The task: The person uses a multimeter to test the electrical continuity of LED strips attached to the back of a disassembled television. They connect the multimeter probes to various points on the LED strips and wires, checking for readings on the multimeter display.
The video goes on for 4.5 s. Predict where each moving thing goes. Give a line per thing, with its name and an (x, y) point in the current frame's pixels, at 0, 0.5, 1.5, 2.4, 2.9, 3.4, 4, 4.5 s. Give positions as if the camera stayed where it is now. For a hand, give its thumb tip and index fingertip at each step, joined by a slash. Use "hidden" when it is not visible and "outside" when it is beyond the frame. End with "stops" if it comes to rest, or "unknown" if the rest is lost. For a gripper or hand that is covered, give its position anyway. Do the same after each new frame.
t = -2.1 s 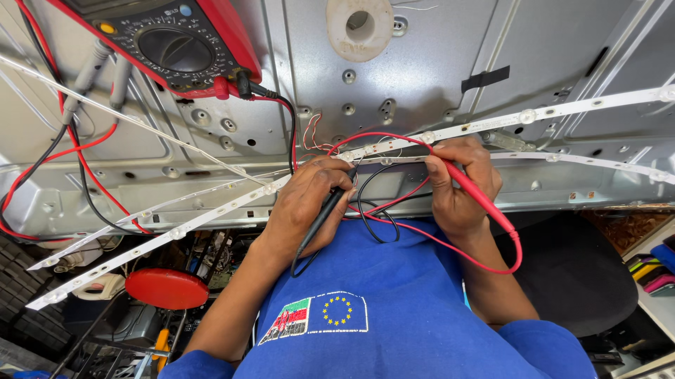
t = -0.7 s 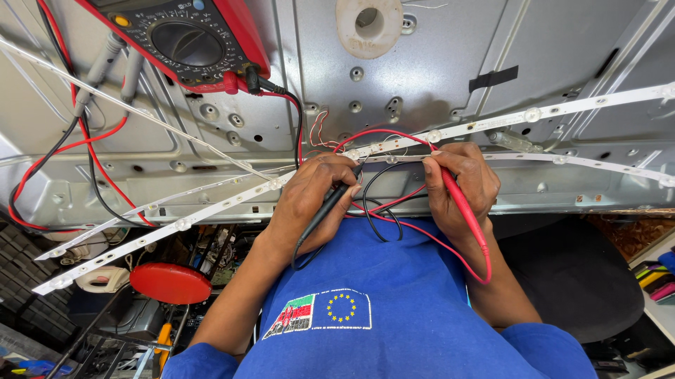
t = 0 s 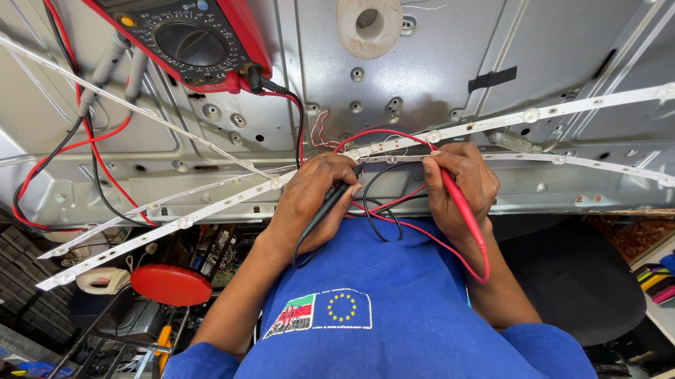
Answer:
red multimeter probe: (459, 200) (467, 215) (391, 243) hidden hidden hidden hidden hidden
black multimeter probe: (329, 204) (326, 209) (351, 279) hidden hidden outside stops
long white LED strip: (374, 149) (371, 159) (386, 183) (400, 193) (395, 149) (393, 160) (385, 152) (380, 151)
left hand: (357, 184)/(355, 181) (355, 192)/(352, 188) (396, 278)/(393, 264) (356, 250)/(379, 236) (298, 170)/(309, 162) (329, 195)/(320, 189) (328, 178)/(331, 172) (329, 186)/(334, 181)
right hand: (428, 160)/(430, 156) (435, 184)/(438, 174) (394, 232)/(392, 223) unknown

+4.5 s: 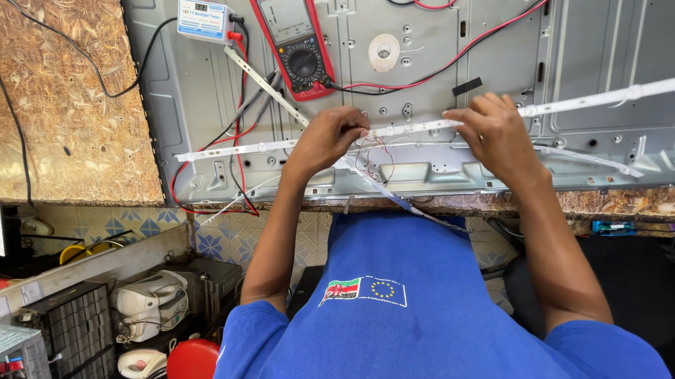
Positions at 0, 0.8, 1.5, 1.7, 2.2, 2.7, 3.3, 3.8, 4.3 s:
red multimeter probe: hidden hidden hidden hidden outside (479, 20) (486, 90) (476, 95) (531, 92)
long white LED strip: (401, 130) (394, 128) (402, 107) (402, 114) (410, 109) (405, 110) (410, 120) (405, 113) (405, 113)
long white LED strip: (364, 177) (372, 188) (397, 149) stops
left hand: (366, 132)/(369, 128) (354, 132)/(357, 129) (367, 111)/(368, 109) (369, 113)/(370, 113) (373, 117)/(371, 118) (371, 119)/(374, 119) (379, 126)/(380, 126) (393, 92)/(397, 90) outside
right hand: (451, 124)/(446, 118) (387, 201)/(389, 196) (406, 161)/(398, 152) (404, 167)/(403, 152) outside unknown

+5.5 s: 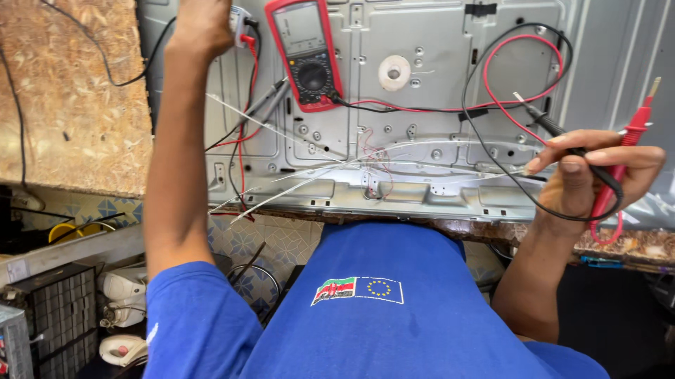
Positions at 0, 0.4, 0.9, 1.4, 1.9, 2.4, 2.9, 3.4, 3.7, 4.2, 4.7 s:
red multimeter probe: (626, 149) (611, 165) (593, 164) (589, 167) (596, 168) (572, 163) (500, 146) (441, 157) (429, 161) (493, 124) hidden
black multimeter probe: (551, 126) (546, 143) (534, 148) (533, 152) (534, 151) (516, 162) (457, 151) (425, 137) (416, 136) (458, 118) (510, 55)
left hand: (220, 23)/(226, 6) (211, 45)/(213, 10) (220, 48)/(218, 12) (219, 44)/(222, 7) (377, 169)/(372, 147) (364, 139)/(367, 139) (379, 141)/(390, 133) (409, 147)/(391, 150) (407, 150)/(394, 149) (409, 145)/(395, 149) (407, 145)/(396, 149)
right hand: (570, 156)/(598, 159) (560, 169)/(584, 174) (547, 167)/(571, 171) (545, 169)/(569, 173) (547, 174)/(570, 175) (528, 170)/(547, 170) (461, 157)/(477, 155) (409, 159)/(414, 161) (404, 159)/(405, 162) (449, 126)/(456, 134) (510, 40)/(503, 54)

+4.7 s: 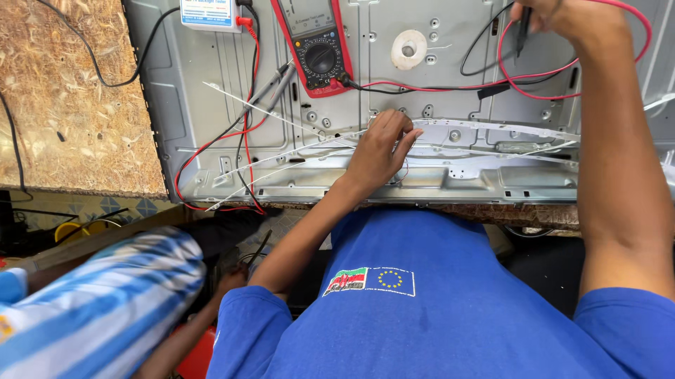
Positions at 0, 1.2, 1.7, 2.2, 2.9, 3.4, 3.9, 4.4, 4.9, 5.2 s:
black multimeter probe: (524, 26) outside stops
grey probe with red tip: (281, 88) (281, 88) (281, 88) (281, 88) (281, 88) (291, 84) (189, 14) (143, 57) (271, 158) (354, 152)
grey probe with black tip: (269, 85) (269, 85) (269, 85) (269, 85) (269, 85) (286, 83) (186, 23) (144, 65) (275, 169) (355, 175)
long white LED strip: (424, 121) (411, 134) stops
long white LED strip: (417, 156) (417, 156) (417, 156) (417, 156) (417, 156) (417, 156) (353, 142) (344, 142) (409, 158) (409, 158)
white and blue LED backlight tester: (209, 11) (209, 11) (227, 14) (222, 16) (207, 14) (188, 16) stops
left hand: (419, 131)/(406, 136) (311, 126)/(312, 123) (212, 33)/(207, 10) (216, 38)/(210, 5) (203, 33)/outside (296, 100)/(279, 85) (209, 39)/(187, 32) (183, 82)/(151, 78) (288, 162)/(279, 157) (363, 163)/(357, 155)
right hand: (525, 10)/(516, 26) (476, 95)/(484, 51) (462, 111)/(473, 67) (443, 139)/(453, 105) (363, 134)/(360, 106) (317, 116)/(300, 107) (323, 152)/(311, 138) (319, 148)/(309, 135) (302, 190)/(273, 183) (351, 202)/(348, 189)

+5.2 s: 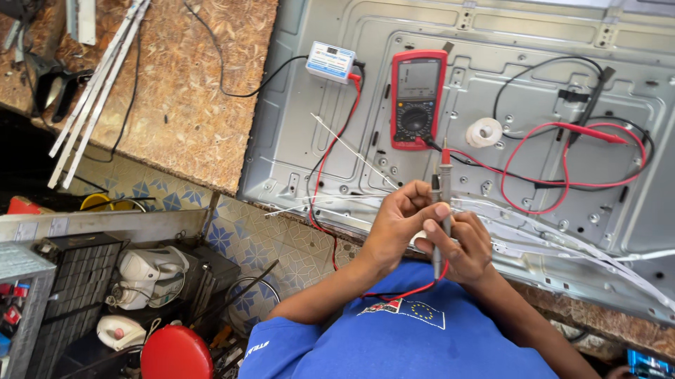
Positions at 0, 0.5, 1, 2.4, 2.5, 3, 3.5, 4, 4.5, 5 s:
grey probe with red tip: (445, 195) (646, 223) (634, 244) (626, 257) (633, 257) (567, 193) (559, 182) (568, 189) (520, 234) (500, 233)
grey probe with black tip: (436, 216) (604, 249) (603, 261) (464, 242) (458, 236) (467, 220) (462, 201) (458, 196) (451, 198) (455, 194)
long white LED strip: (464, 201) (464, 201) (464, 201) (464, 201) (464, 201) (464, 201) (480, 201) (479, 205) stops
white and blue LED backlight tester: (330, 62) (346, 65) (340, 63) (332, 60) stops
left hand: (447, 207)/(439, 200) (348, 96)/(357, 45) (333, 83)/(343, 47) (495, 231)/(494, 224) (483, 225)/(475, 221) (485, 214)/(479, 210) (481, 209)/(480, 194) (479, 206)/(482, 192) (468, 203)/(470, 194) (476, 197)/(478, 191)
right hand: (421, 240)/(424, 227) (583, 274)/(601, 257) (591, 288)/(602, 273) (539, 265)/(558, 270) (575, 289)/(585, 282) (543, 223)/(533, 204) (531, 211)/(527, 190) (522, 213)/(541, 193) (511, 248)/(509, 231) (487, 239)/(489, 235)

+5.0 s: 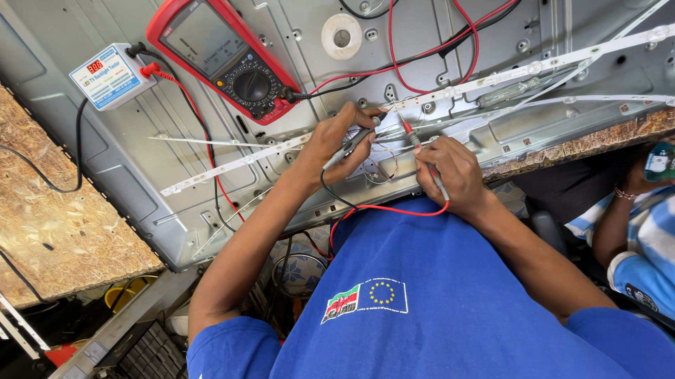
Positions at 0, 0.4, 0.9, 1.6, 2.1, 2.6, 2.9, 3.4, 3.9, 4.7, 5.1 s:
grey probe with red tip: (422, 156) (418, 152) (417, 152) (417, 152) (417, 153) (416, 152) (416, 151) (416, 143) (412, 150) stops
grey probe with black tip: (351, 145) (349, 146) (352, 136) (354, 135) (357, 135) (357, 134) (360, 135) (362, 134) stops
left hand: (374, 135)/(372, 125) (375, 134)/(374, 123) (374, 130)/(377, 117) (375, 130)/(382, 116) (376, 130)/(384, 118) (377, 129)/(384, 115) (378, 131)/(386, 119) (384, 133)/(388, 118) (379, 136)/(384, 120) (370, 137)/(379, 128) (380, 135)/(387, 119)

